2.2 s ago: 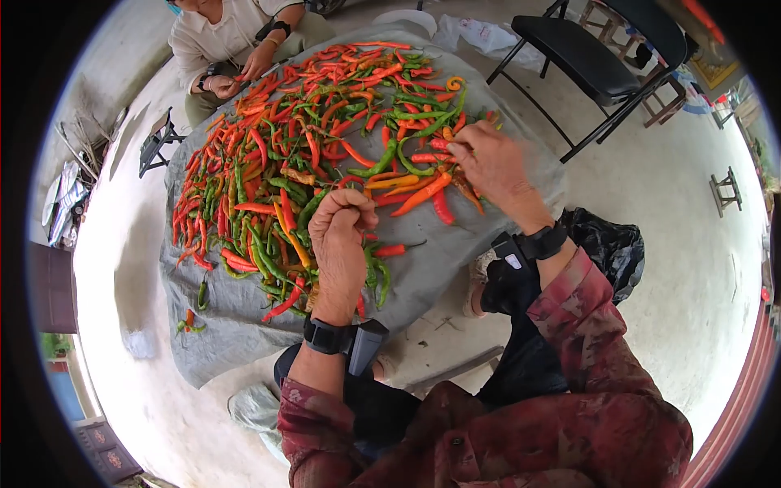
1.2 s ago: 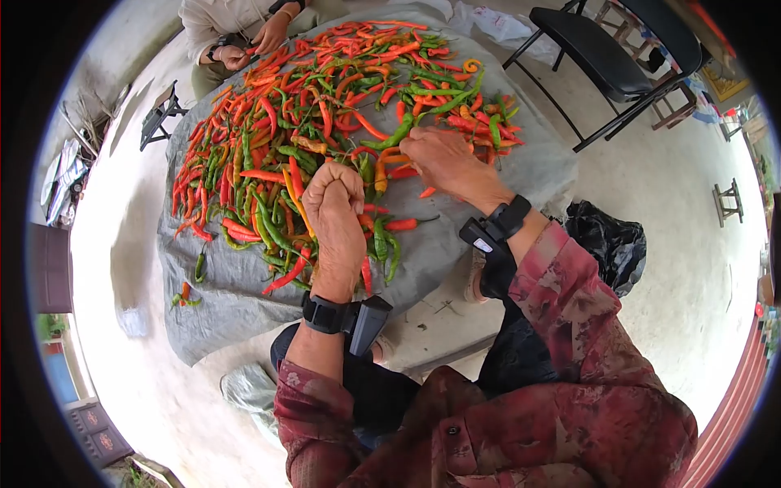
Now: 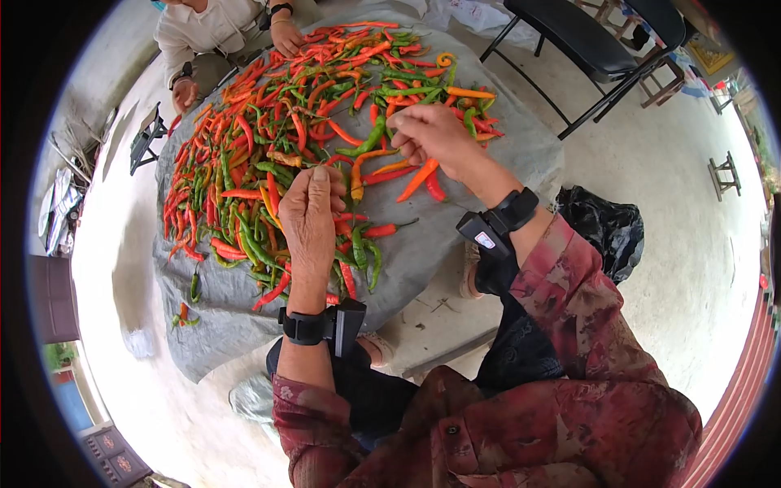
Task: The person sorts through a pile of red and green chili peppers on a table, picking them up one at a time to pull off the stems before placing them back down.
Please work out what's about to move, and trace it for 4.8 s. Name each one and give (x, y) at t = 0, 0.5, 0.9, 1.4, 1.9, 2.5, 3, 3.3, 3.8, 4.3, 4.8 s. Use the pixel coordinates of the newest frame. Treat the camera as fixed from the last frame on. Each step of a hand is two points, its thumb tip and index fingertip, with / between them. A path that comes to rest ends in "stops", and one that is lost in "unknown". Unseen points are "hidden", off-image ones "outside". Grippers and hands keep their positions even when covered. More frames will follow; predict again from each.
curved light green chili: (370, 140) (352, 140) (410, 117) stops
curved yellow chili: (359, 168) (359, 168) (359, 168) (388, 129) (364, 166) (401, 131) (398, 107) stops
small red chili: hidden hidden hidden (336, 162) (336, 162) (336, 162) (336, 162) (331, 162) (344, 164) (392, 168) hidden
left hand: (320, 167)/(339, 177) (289, 182)/(311, 186) (295, 178)/(316, 183) (308, 179)/(326, 185) (354, 172)/(375, 179) (393, 188)/(405, 187) (400, 210)/(410, 217) (400, 237)/(408, 236) (329, 199)/(334, 198) (392, 202)/(390, 206) (392, 218)/(392, 216)
right hand: (398, 120)/(396, 126) (374, 153)/(371, 140) (381, 175)/(361, 143) (385, 146)/(381, 128) (387, 187)/(361, 144) (385, 153)/(394, 162) (389, 113)/(378, 122) (345, 160)/(331, 149) (366, 158)/(355, 152) (403, 157)/(398, 152) (340, 187)/(359, 169)

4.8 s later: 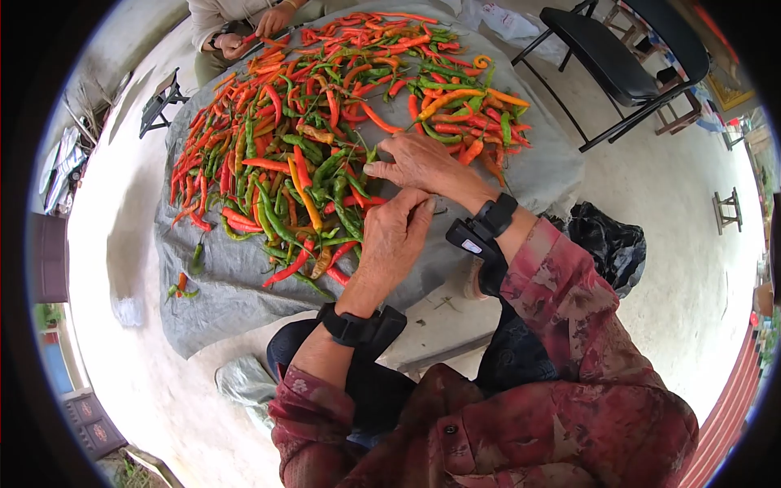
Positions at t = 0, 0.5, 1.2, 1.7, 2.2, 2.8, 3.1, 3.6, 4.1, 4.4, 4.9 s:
olive yellow-green chili: hidden (371, 169) (445, 155) (438, 190) (438, 190) (438, 190) (415, 184) (380, 91) stops
thick green chili: hidden (422, 132) (458, 138) (459, 140) (413, 162) (467, 110) stops
long orange chili: hidden hidden (395, 156) (406, 166) (386, 169) (375, 163) (349, 158) (351, 174) (371, 66) stops
long wrinkled green chili: hidden hidden hidden hidden hidden hidden hidden hidden hidden (347, 171) (383, 150)
left hand: (429, 206)/(429, 204) (375, 193)/(379, 193) (415, 154)/(416, 146) (393, 147)/(403, 149) (392, 148)/(397, 147) (358, 144)/(363, 136) (316, 141)/(321, 132) (329, 158)/(334, 145) (294, 171)/(295, 159) (294, 172)/(301, 160) (317, 163)/(327, 157)
right hand: (373, 170)/(393, 154) (384, 146)/(401, 137) (446, 142)/(442, 132) (468, 116)/(465, 103) (418, 174)/(412, 142) (425, 180)/(427, 167) (416, 201)/(442, 185) (350, 192)/(355, 165) (366, 121)/(376, 96) (331, 185)/(348, 148) (393, 174)/(398, 152)

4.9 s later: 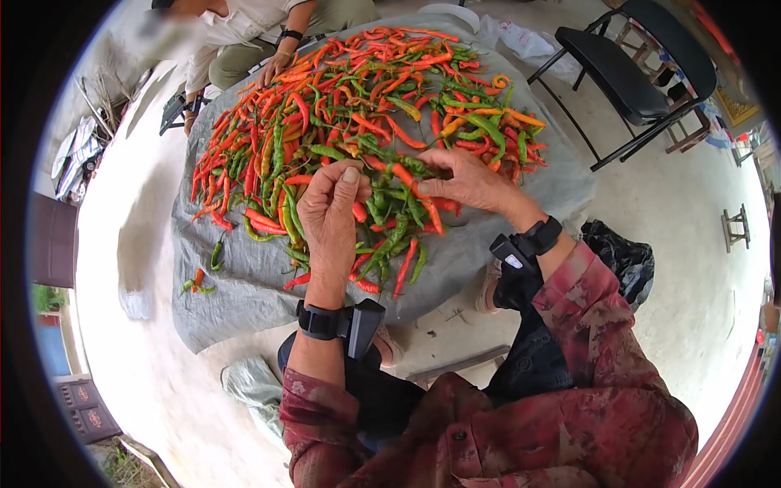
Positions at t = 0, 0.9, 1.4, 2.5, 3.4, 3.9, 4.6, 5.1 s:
long wrinkled green chili: (409, 162) (412, 137) (414, 110) (393, 136) hidden hidden hidden hidden
short green chili: hidden hidden hidden hidden hidden (433, 151) (451, 144) (420, 154)
left hand: (351, 170)/(359, 166) (397, 164)/(402, 161) (400, 171)/(407, 168) (401, 164)/(376, 152) (396, 127)/(402, 126) (430, 158)/(426, 150) (431, 186)/(427, 187) (403, 173)/(412, 181)
right hand: (419, 185)/(423, 165) (468, 143)/(454, 153) (454, 155)/(438, 152) (444, 160)/(447, 161) (451, 130)/(439, 142) (444, 130)/(437, 136) (435, 146)/(431, 166) (440, 136)/(436, 129)

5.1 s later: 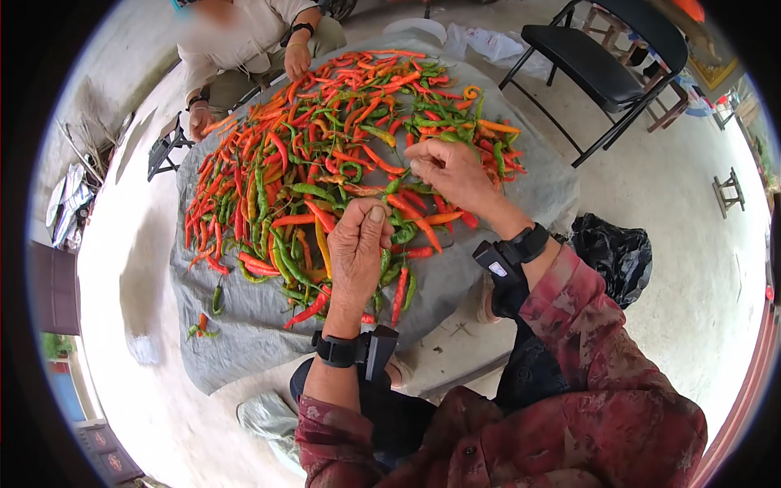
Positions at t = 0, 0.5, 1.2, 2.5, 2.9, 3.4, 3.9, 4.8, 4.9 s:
short green chili: (397, 183) (389, 179) (392, 190) (383, 204) (397, 198) (397, 201) hidden hidden hidden
large orange-red chili: (416, 220) (416, 220) (416, 220) (416, 220) (416, 220) (416, 220) (416, 220) (398, 225) (398, 228)
left hand: (379, 209)/(389, 214) (352, 206)/(360, 203) (390, 196)/(397, 192) (385, 204)/(393, 212) (397, 201)/(405, 211) (394, 206)/(403, 216) (365, 209)/(366, 197) (388, 195)/(397, 194) (389, 197)/(398, 201)
right hand: (413, 162)/(409, 156) (412, 175)/(407, 170) (428, 167)/(429, 165) (411, 172)/(413, 183) (425, 156)/(424, 167) (400, 188)/(398, 197) (409, 154)/(409, 161) (403, 206)/(401, 196) (404, 190)/(403, 193)

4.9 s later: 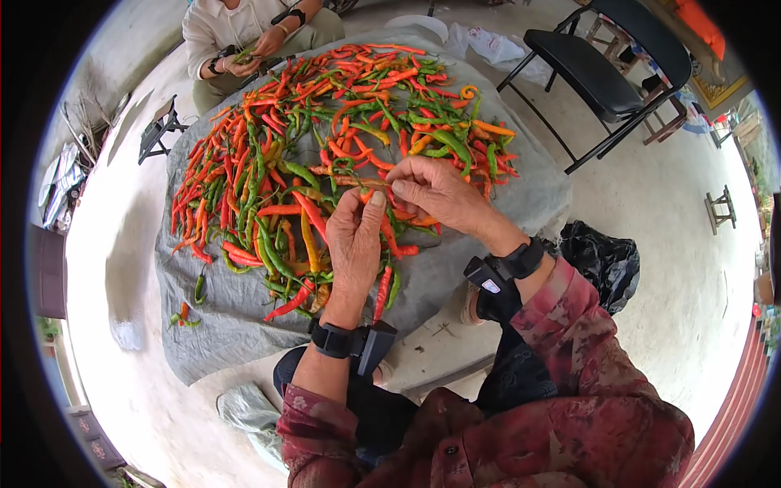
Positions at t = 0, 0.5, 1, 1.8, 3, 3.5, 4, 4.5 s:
large orange-red chili: (386, 224) (401, 150) (369, 108) stops
thin brownish-orange chili: (362, 182) (362, 182) (355, 187) (375, 236) (419, 97) stops
shriveled yellow chili: hidden hidden hidden hidden hidden (332, 189) (381, 194) (405, 182)
left hand: (377, 192)/(387, 197) (356, 212)/(361, 218) (317, 213)/(325, 213) (364, 190)/(377, 186) (301, 204)/(311, 196) (285, 211)/(294, 203) (382, 214)/(384, 210) (395, 214)/(399, 204)
right hand: (394, 186)/(393, 189) (432, 123)/(426, 135) (375, 196)/(379, 188) (396, 298)/(374, 295) (369, 188)/(365, 171) (340, 183)/(344, 173) (386, 172)/(384, 181) (403, 169)/(405, 184)

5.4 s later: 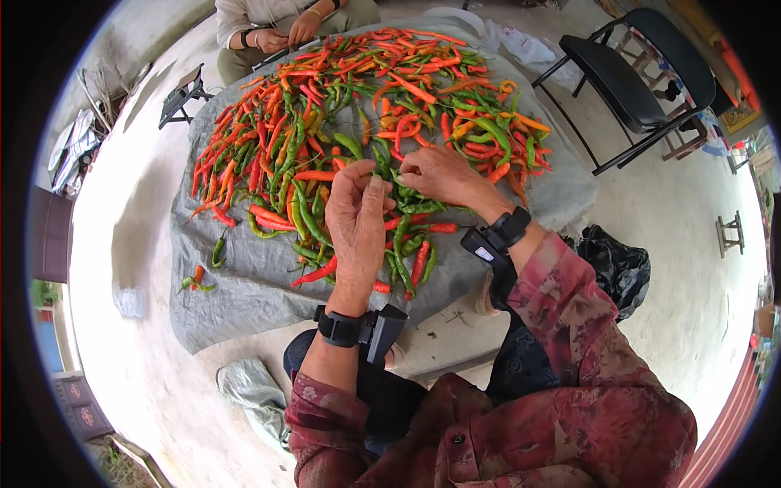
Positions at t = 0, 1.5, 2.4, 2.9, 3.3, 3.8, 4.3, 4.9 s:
curled dark green chili: hidden hidden hidden hidden hidden (417, 162) (408, 169) (387, 175)
left hand: (377, 178)/(376, 166) (332, 152)/(344, 150) (421, 206)/(438, 182) (364, 166)/(367, 153) (357, 168)/(365, 162) (345, 178)/(358, 173) unknown
right hand: (403, 175)/(410, 174) (385, 288)/(381, 261) (397, 340)/(366, 320) (398, 304)/(384, 309) (453, 158)/(444, 159) (434, 165)/(431, 157) (423, 179)/(419, 167) (400, 194)/(400, 183)

